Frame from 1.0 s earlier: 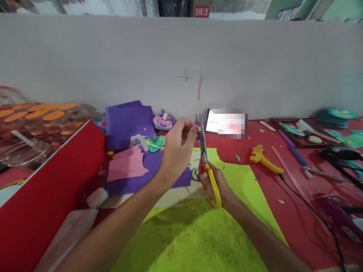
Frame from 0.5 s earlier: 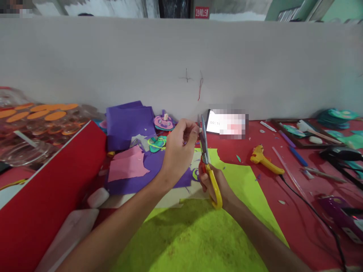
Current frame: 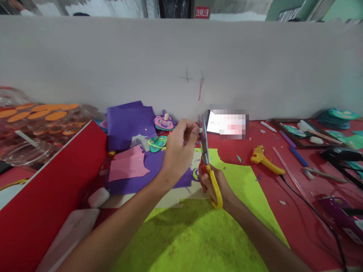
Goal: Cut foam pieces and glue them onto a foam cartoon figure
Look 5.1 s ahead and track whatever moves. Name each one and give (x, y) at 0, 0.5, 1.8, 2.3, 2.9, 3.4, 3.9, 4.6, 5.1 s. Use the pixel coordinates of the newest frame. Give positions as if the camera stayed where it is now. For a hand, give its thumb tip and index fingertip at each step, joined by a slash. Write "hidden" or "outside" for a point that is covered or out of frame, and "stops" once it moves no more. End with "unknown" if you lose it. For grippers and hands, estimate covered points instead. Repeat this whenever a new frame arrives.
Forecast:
left hand: (197, 127)/(198, 134) (197, 128)/(197, 135) (196, 128)/(197, 133) (196, 128)/(196, 133) (196, 128)/(197, 133) (197, 128)/(197, 133) (196, 128)/(196, 133) (197, 126)/(197, 127) (199, 125)/(195, 129)

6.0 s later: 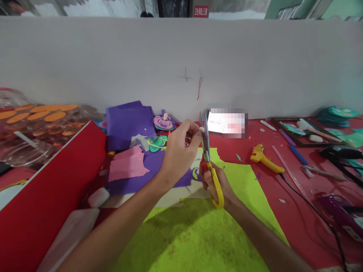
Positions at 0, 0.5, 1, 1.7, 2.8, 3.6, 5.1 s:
yellow and red handled scissors: (208, 162) (207, 162) (208, 162) (206, 161) (207, 162) (207, 161) (177, 206)
small white foam piece: (202, 130) (200, 129) (200, 130) (199, 128) (196, 127) (192, 123) hidden
left hand: (201, 132)/(199, 137) (198, 131)/(196, 137) (199, 132)/(198, 138) (197, 130)/(197, 135) (194, 128)/(195, 133) (190, 124)/(190, 130) (207, 169)/(209, 169)
right hand: (204, 170)/(201, 175) (205, 172)/(201, 176) (204, 172)/(201, 176) (199, 171)/(203, 177) (198, 170)/(204, 177) (198, 169)/(206, 175) (172, 244)/(192, 211)

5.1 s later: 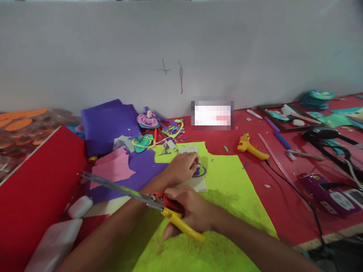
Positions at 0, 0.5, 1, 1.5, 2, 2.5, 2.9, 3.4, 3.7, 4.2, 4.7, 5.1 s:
yellow and red handled scissors: (160, 207) (160, 207) (161, 205) (160, 204) (163, 201) (168, 192) (196, 146) (196, 145) (194, 145) (194, 150) stops
left hand: (195, 164)/(197, 164) (197, 166)/(198, 166) (200, 165)/(198, 166) (199, 165)/(198, 167) (199, 164)/(198, 166) (198, 163)/(198, 165) (175, 142)/(178, 143) (177, 143)/(181, 144) stops
right hand: (153, 248)/(177, 210) (154, 240)/(171, 212) (153, 233)/(174, 210) (151, 238)/(174, 209) (152, 233)/(175, 205) (159, 214)/(181, 195) (193, 155)/(204, 155) (203, 151)/(207, 148) (203, 152)/(205, 147) (205, 153)/(199, 149) (247, 152)/(245, 145) (254, 155)/(251, 146)

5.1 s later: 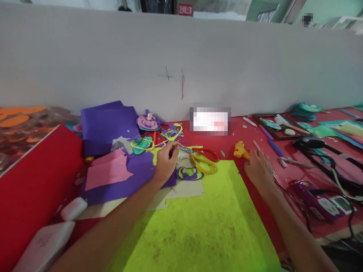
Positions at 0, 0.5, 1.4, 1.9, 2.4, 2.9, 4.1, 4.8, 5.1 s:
yellow hot glue gun: (244, 153) (227, 141) (223, 148) (219, 157) (216, 163) stops
small white foam piece: hidden hidden hidden (191, 158) (191, 160) (192, 161) (194, 168) stops
left hand: (178, 147)/(181, 148) (190, 159)/(193, 161) (197, 169)/(194, 168) (192, 159)/(190, 161) (195, 163)/(191, 165) (195, 163)/(192, 166) (197, 169)/(195, 169) stops
right hand: (249, 160)/(247, 152) (221, 144)/(221, 144) (217, 153)/(216, 155) (217, 162)/(215, 162) (214, 172)/(214, 170) (213, 171)/(215, 169) (213, 172)/(215, 172) stops

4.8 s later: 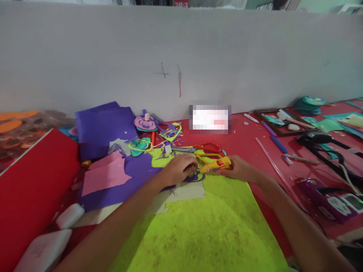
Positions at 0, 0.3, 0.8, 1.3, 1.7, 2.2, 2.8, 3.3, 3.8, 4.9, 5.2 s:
yellow hot glue gun: (216, 164) (216, 164) (218, 164) (219, 163) (219, 164) (219, 163) (217, 164) (219, 163) (220, 163) (210, 170) (206, 173)
small white foam piece: (194, 169) (194, 170) (195, 170) (195, 170) (195, 168) (195, 168) (195, 169) (196, 170) (194, 165) (183, 171) (182, 167)
left hand: (196, 168)/(196, 168) (196, 169)/(197, 168) (196, 170)/(196, 169) (198, 169)/(196, 168) (198, 167)/(197, 168) (198, 167)/(196, 168) (196, 168)/(196, 169) (199, 168)/(196, 168) (196, 165)/(196, 166) (182, 172)/(183, 172) (184, 168)/(180, 169)
right hand: (214, 173)/(218, 172) (214, 173)/(218, 172) (216, 172)/(219, 172) (216, 171)/(218, 171) (217, 172)/(217, 172) (216, 171)/(220, 171) (215, 172)/(220, 172) (217, 172)/(217, 171) (216, 171)/(213, 169) (206, 176)/(212, 175) (204, 178)/(213, 177)

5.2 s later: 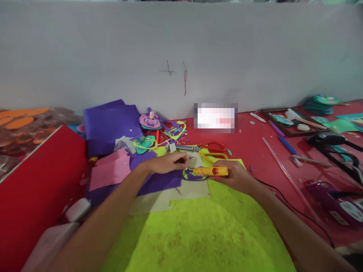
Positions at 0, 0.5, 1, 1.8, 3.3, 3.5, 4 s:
yellow hot glue gun: (210, 172) (209, 171) (209, 170) (209, 172) (215, 168) (214, 170) (222, 160)
right hand: (208, 177)/(218, 176) (207, 175)/(219, 175) (206, 176)/(218, 175) (208, 177)/(217, 176) (211, 176)/(215, 173) (212, 176)/(214, 172) (217, 166)/(217, 161)

